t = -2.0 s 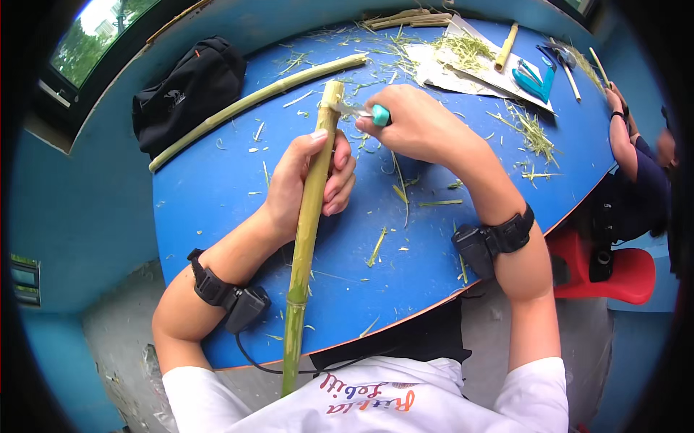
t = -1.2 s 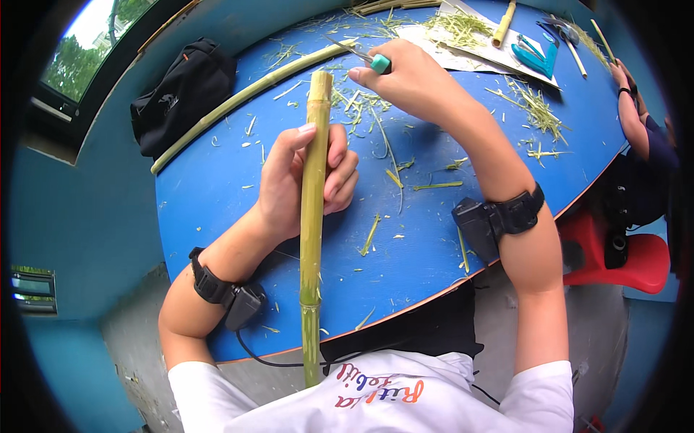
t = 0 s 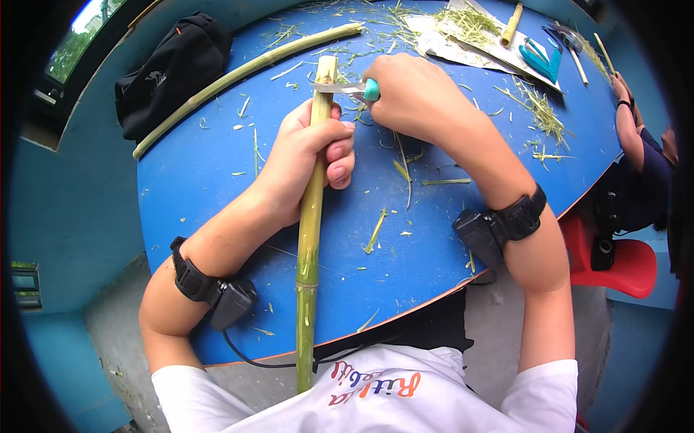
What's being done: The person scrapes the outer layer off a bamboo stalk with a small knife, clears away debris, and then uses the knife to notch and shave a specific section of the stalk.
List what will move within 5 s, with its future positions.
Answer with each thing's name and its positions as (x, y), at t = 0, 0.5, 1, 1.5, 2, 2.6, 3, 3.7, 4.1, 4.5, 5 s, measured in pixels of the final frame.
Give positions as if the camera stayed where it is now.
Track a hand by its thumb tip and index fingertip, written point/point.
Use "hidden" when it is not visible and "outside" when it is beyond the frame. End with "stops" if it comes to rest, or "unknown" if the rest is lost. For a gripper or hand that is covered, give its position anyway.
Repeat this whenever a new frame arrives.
green bamboo stalk, partly peeled: (310, 222) (305, 219) (289, 226) (296, 227) (279, 225) (286, 230) stops
small knife with teal and black handle: (369, 90) (353, 76) (360, 79) (347, 76) (347, 71) (351, 77) (379, 59) (386, 90) (387, 91) (391, 80) (372, 86)
left hand: (356, 119)/(344, 118) (342, 114)/(327, 109) (341, 117)/(328, 105) (345, 110)/(326, 103) (338, 108)/(324, 99) (343, 119)/(324, 106) (354, 132)/(332, 119) (359, 128)/(337, 116) (359, 136)/(337, 119) (360, 139)/(339, 124) (361, 131)/(341, 118)
right hand: (379, 103)/(384, 98) (378, 76)/(380, 73) (379, 95)/(382, 88) (364, 88)/(371, 82) (366, 84)/(366, 78) (368, 89)/(373, 83) (377, 67)/(396, 71) (373, 108)/(406, 113) (399, 105)/(406, 100) (402, 95)/(408, 90) (381, 106)/(385, 99)

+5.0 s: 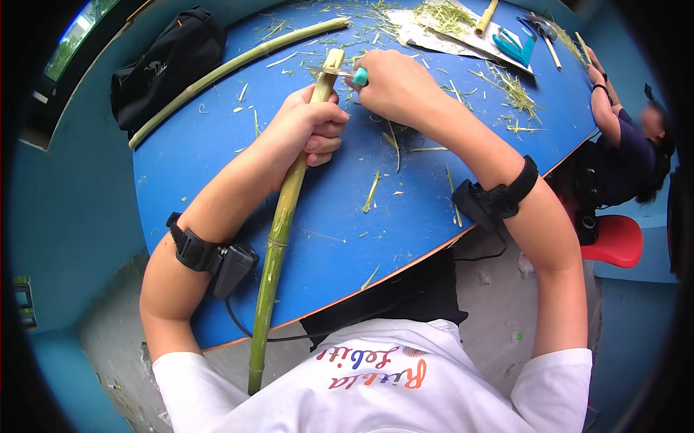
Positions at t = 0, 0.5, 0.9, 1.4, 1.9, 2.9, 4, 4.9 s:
green bamboo stalk, partly peeled: (283, 216) (282, 216) (290, 215) (288, 213) (286, 210) (295, 198) (298, 188) (293, 180)
small knife with teal and black handle: (359, 77) (359, 78) (361, 84) (356, 67) (353, 82) (399, 31) (362, 69) (341, 82)
right hand: (368, 95)/(371, 89) (354, 87)/(375, 92) (369, 99)/(376, 96) (371, 80)/(374, 74) (370, 95)/(373, 88) (381, 41)/(403, 52) (355, 91)/(372, 78) (328, 92)/(347, 86)

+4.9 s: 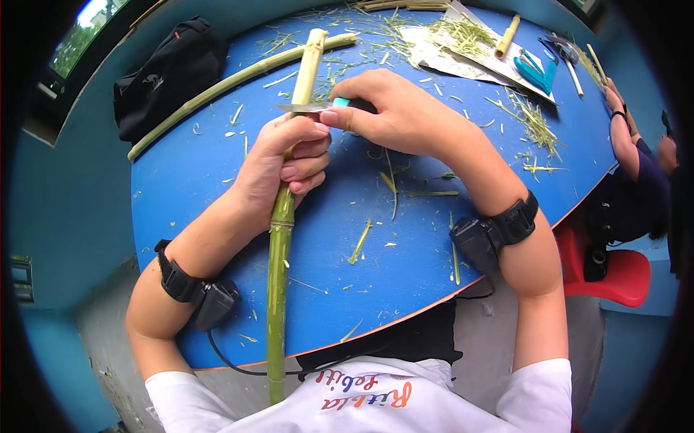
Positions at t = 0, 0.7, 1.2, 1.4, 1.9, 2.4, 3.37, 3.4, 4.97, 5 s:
green bamboo stalk, partly peeled: (283, 211) (279, 213) (281, 212) (284, 215) (283, 219) (287, 213) (303, 205) (307, 203) (321, 207) (322, 207)
small knife with teal and black handle: (342, 104) (344, 100) (350, 87) (368, 62) (364, 65) (362, 89) (389, 53) (393, 50) (372, 92) (371, 84)
left hand: (324, 124)/(315, 132) (322, 132)/(308, 129) (329, 138)/(311, 132) (337, 144)/(321, 137) (330, 147)/(313, 141) (321, 135)/(320, 136) (315, 120)/(335, 101) (315, 120)/(334, 101) (350, 131)/(348, 117) (350, 129)/(348, 116)
right hand: (326, 116)/(349, 107) (329, 112)/(365, 107) (334, 102)/(376, 97) (349, 74)/(383, 78) (343, 77)/(379, 82) (346, 100)/(388, 103) (367, 60)/(396, 76) (372, 54)/(399, 72) (361, 106)/(387, 100) (359, 100)/(388, 95)

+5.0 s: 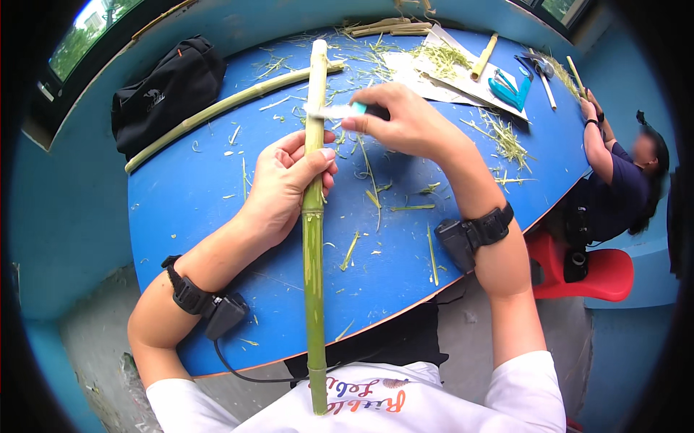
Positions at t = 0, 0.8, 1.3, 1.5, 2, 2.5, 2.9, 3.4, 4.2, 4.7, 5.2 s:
green bamboo stalk, partly peeled: (312, 222) (314, 223) (326, 219) (321, 218) (311, 228) (312, 220) (314, 215) (323, 222) (310, 220) (316, 220) (311, 214)
small knife with teal and black handle: (358, 108) (375, 90) (375, 86) (363, 106) (355, 99) (354, 115) (354, 119) (383, 74) (423, 56) (371, 102) (374, 94)
left hand: (338, 151)/(336, 138) (330, 144)/(340, 144) (333, 143)/(338, 141) (334, 144)/(335, 155) (334, 153)/(327, 166) (314, 140)/(330, 154) (317, 137)/(332, 148) (337, 166)/(342, 168) (328, 162)/(336, 168) (339, 145)/(335, 162) (297, 123)/(328, 122)
right hand: (347, 123)/(373, 118) (360, 98)/(390, 102) (361, 94)/(378, 100) (349, 118)/(369, 120) (340, 112)/(363, 107) (342, 130)/(370, 126) (343, 133)/(365, 124) (366, 80)/(393, 90) (403, 60)/(402, 66) (352, 121)/(378, 116) (349, 109)/(381, 110)

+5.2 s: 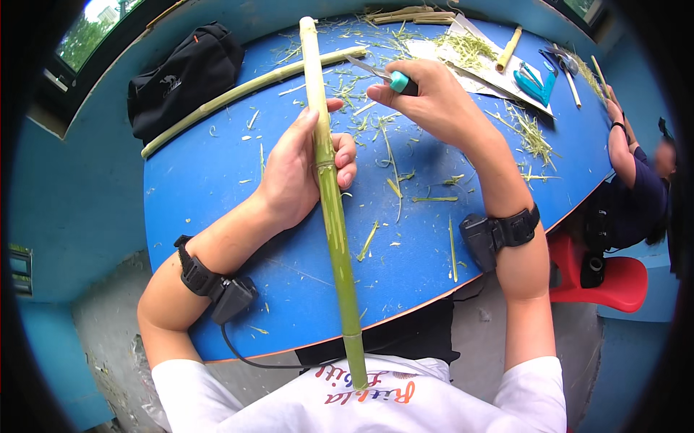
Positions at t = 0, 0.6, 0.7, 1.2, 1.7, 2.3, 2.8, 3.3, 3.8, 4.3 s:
green bamboo stalk, partly peeled: (331, 201) (348, 190) (340, 188) (336, 191) (317, 201) (315, 189) (315, 190) (324, 203) (307, 186) (315, 192)
small knife with teal and black handle: (398, 81) (398, 81) (394, 93) (389, 111) (372, 126) (402, 72) (376, 121) (396, 67) (381, 97) (366, 130)
left hand: (318, 108)/(350, 108) (347, 115)/(362, 109) (341, 112)/(358, 111) (364, 130)/(360, 129) (355, 155)/(353, 149) (350, 167)/(339, 158) (345, 143)/(337, 143) (360, 170)/(352, 164) (339, 147)/(341, 148) (355, 156)/(344, 155)
right hand: (372, 95)/(405, 97) (374, 92)/(403, 96) (372, 106)/(404, 108) (372, 122)/(391, 116) (368, 133)/(380, 128) (403, 81)/(405, 82) (366, 126)/(382, 123) (401, 73)/(403, 76) (380, 107)/(387, 107) (372, 138)/(375, 135)

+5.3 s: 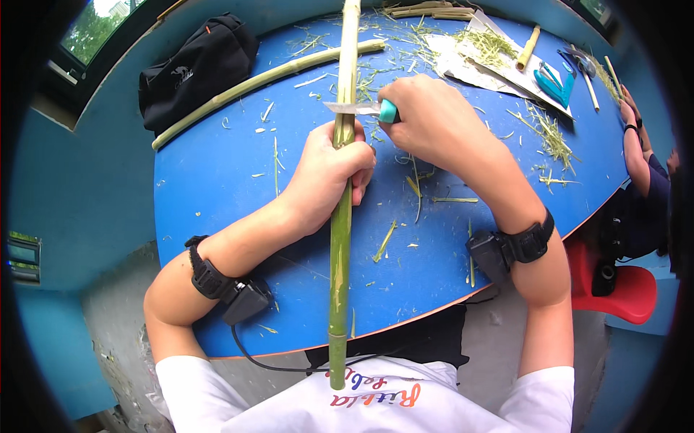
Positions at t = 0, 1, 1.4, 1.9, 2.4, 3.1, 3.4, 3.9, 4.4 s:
green bamboo stalk, partly peeled: (342, 193) (348, 195) (351, 202) (356, 208) (334, 206) (339, 197) (343, 195) (345, 196) (340, 191)
small knife with teal and black handle: (386, 110) (391, 126) (409, 74) (401, 117) (375, 107) (407, 75) (427, 58) (421, 57) (493, 41)
left hand: (378, 158)/(361, 147) (381, 149)/(366, 159) (382, 159)/(367, 157) (384, 149)/(373, 142) (362, 145)/(351, 140) (374, 159)/(362, 155) (387, 153)/(372, 158) (387, 165)/(374, 165) (377, 181)/(369, 179)
right hand: (397, 122)/(400, 119) (404, 134)/(405, 130) (417, 83)/(421, 83) (411, 132)/(415, 129) (388, 116)/(392, 108) (406, 83)/(416, 85) (402, 63)/(417, 79) (397, 60)/(401, 64) (472, 36)/(468, 43)

